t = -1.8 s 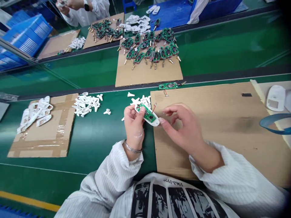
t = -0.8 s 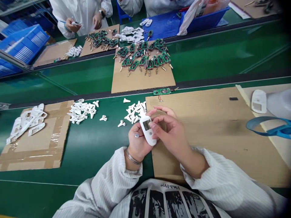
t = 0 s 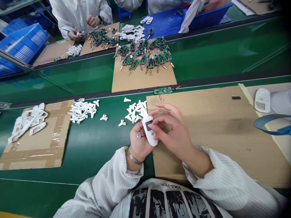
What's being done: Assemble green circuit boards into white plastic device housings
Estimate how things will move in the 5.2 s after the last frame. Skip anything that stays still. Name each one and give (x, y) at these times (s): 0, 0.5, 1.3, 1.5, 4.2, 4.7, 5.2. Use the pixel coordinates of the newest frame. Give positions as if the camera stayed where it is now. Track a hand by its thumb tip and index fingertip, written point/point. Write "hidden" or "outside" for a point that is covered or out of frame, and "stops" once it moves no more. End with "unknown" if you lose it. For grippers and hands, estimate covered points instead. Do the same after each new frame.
white device housing with fitted circuit board: (150, 130) (154, 130) hidden (121, 127) outside stops
green circuit board with display: hidden hidden hidden hidden (132, 65) (132, 66) (143, 58)
left hand: (149, 121)/(154, 113) (153, 124)/(158, 121) (148, 120)/(159, 121) (127, 112)/(136, 107) (129, 62)/(127, 60) (129, 57)/(127, 57) (140, 65)/(138, 55)
right hand: (151, 125)/(153, 126) (152, 123)/(160, 116) (155, 130)/(155, 116) (167, 122)/(165, 108) unknown

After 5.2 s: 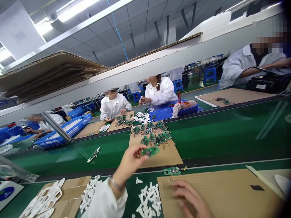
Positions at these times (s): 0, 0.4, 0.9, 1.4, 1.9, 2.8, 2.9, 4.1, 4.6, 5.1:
green circuit board with display: (150, 151) (163, 191) (141, 170) (151, 178) (153, 186) (152, 185) (151, 185) (153, 188) (139, 170) (141, 170)
left hand: (148, 158)/(146, 149) (145, 192)/(141, 176) (139, 172)/(140, 163) (148, 181)/(149, 165) (151, 191)/(155, 174) (150, 184)/(152, 172) (150, 184)/(152, 171) (152, 183)/(156, 175) (137, 167)/(139, 166) (148, 175)/(143, 172)
right hand: (179, 202)/(174, 198) (162, 192)/(161, 188) (155, 179)/(148, 182) (154, 172)/(149, 167) (152, 182)/(156, 186) (157, 177)/(157, 182) (153, 177)/(155, 179) (152, 177)/(152, 180) (162, 175)/(162, 183) (142, 210)/(139, 201)

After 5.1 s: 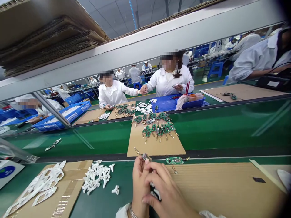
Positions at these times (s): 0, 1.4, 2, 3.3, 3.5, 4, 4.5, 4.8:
green circuit board with display: (145, 158) (116, 209) (135, 215) (97, 187) (95, 189) (113, 204) outside outside
bunch of white housing shells: (41, 185) (41, 185) (40, 185) (66, 202) (75, 210) outside (88, 217) (88, 217)
left hand: (153, 163)/(147, 160) (113, 211)/(119, 195) (59, 167)/(50, 171) (73, 196)/(69, 188) (82, 207)/(77, 195) outside/(103, 207) outside/(130, 212) outside/(108, 211)
right hand: (147, 194)/(146, 187) (116, 211)/(117, 209) (140, 217)/(135, 213) (92, 191)/(93, 190) (91, 190)/(91, 191) (108, 211)/(114, 207) outside (130, 211)/(126, 215)

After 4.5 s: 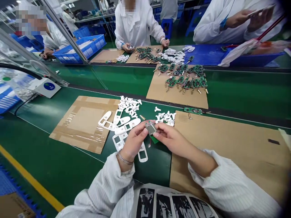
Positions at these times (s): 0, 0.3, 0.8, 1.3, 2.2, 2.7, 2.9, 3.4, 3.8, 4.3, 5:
green circuit board with display: (152, 131) (133, 127) (137, 118) (139, 117) (168, 136) (175, 132) (174, 131) (174, 132) (176, 134) (177, 135) (208, 124)
white housing shell with window: hidden (145, 129) (154, 138) (162, 146) (171, 147) (171, 147) (171, 147) (171, 147) (171, 147) (171, 147) (169, 147)
white plastic probe tip: hidden hidden hidden hidden (188, 131) (187, 133) (186, 133) (185, 134) (186, 135) (185, 136) (228, 130)
left hand: (145, 128)/(152, 124) (127, 123)/(135, 119) (129, 112)/(140, 108) (132, 110)/(140, 109) (173, 140)/(175, 130) (176, 136)/(181, 127) (176, 136)/(181, 126) (176, 137)/(181, 132) (180, 138)/(183, 132) (183, 141)/(184, 128) (165, 149)/(167, 139)
right hand: (152, 132)/(151, 134) (150, 125)/(146, 126) (144, 132)/(142, 129) (163, 147)/(161, 141) (189, 133)/(190, 129) (187, 133)/(186, 133) (186, 133)/(184, 130) (185, 134)/(184, 133) (187, 135)/(184, 134) (183, 136)/(178, 132) (219, 129)/(213, 121)

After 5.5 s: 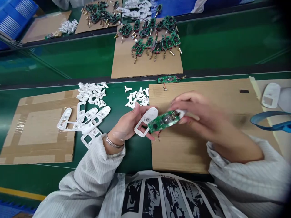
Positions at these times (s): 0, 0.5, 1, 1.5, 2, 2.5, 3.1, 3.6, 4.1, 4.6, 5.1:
green circuit board with display: (164, 121) (149, 126) (158, 108) (153, 115) (151, 120) (153, 118) (155, 121) (152, 127) (154, 130) (152, 132) (149, 134)
white housing shell with window: (146, 122) (142, 108) (145, 108) (152, 115) (152, 118) (154, 115) (161, 118) (159, 124) (159, 127) (159, 140) (156, 134)
white plastic probe tip: (181, 113) (164, 119) (174, 106) (167, 111) (163, 118) (166, 115) (169, 120) (168, 129) (169, 134) (164, 148) (162, 139)
left hand: (143, 102)/(160, 110) (142, 106)/(135, 99) (144, 111)/(147, 102) (151, 116)/(152, 108) (157, 120)/(161, 114) (155, 125)/(161, 113) (155, 126)/(166, 113) (159, 133)/(165, 121) (159, 135)/(166, 123) (163, 153)/(161, 137) (160, 144)/(166, 132)
right hand: (178, 117)/(168, 111) (163, 123)/(154, 116) (170, 110)/(164, 102) (165, 114)/(157, 107) (163, 119)/(153, 114) (163, 118)/(160, 111) (164, 122)/(166, 116) (166, 132)/(166, 127) (170, 129)/(168, 134) (165, 144)/(162, 137) (163, 138)/(161, 139)

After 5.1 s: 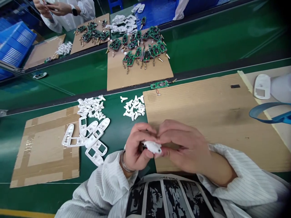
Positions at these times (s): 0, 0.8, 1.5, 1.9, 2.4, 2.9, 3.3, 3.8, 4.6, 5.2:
green circuit board with display: (144, 145) (148, 122) (150, 120) (151, 121) (150, 117) (149, 116) (144, 118) (145, 117) (145, 122) (149, 127)
white housing shell with window: (149, 145) (148, 120) (151, 120) (152, 121) (151, 117) (150, 116) (145, 118) (146, 116) (146, 127) (150, 131)
white plastic probe tip: (156, 148) (138, 113) (139, 108) (140, 109) (138, 107) (137, 106) (133, 108) (138, 108) (140, 110) (144, 114)
left hand: (154, 154)/(159, 140) (139, 115)/(142, 117) (149, 116)/(142, 111) (150, 117)/(143, 111) (149, 115)/(139, 112) (147, 114)/(138, 110) (142, 112)/(134, 109) (147, 113)/(138, 110) (138, 113)/(151, 105) (142, 116)/(154, 108)
right hand: (155, 148)/(155, 148) (149, 129)/(152, 127) (153, 122)/(151, 123) (154, 122)/(153, 123) (150, 125)/(149, 119) (147, 125)/(148, 118) (151, 121)/(152, 114) (147, 142)/(142, 143) (150, 121)/(153, 127) (146, 125)/(155, 117)

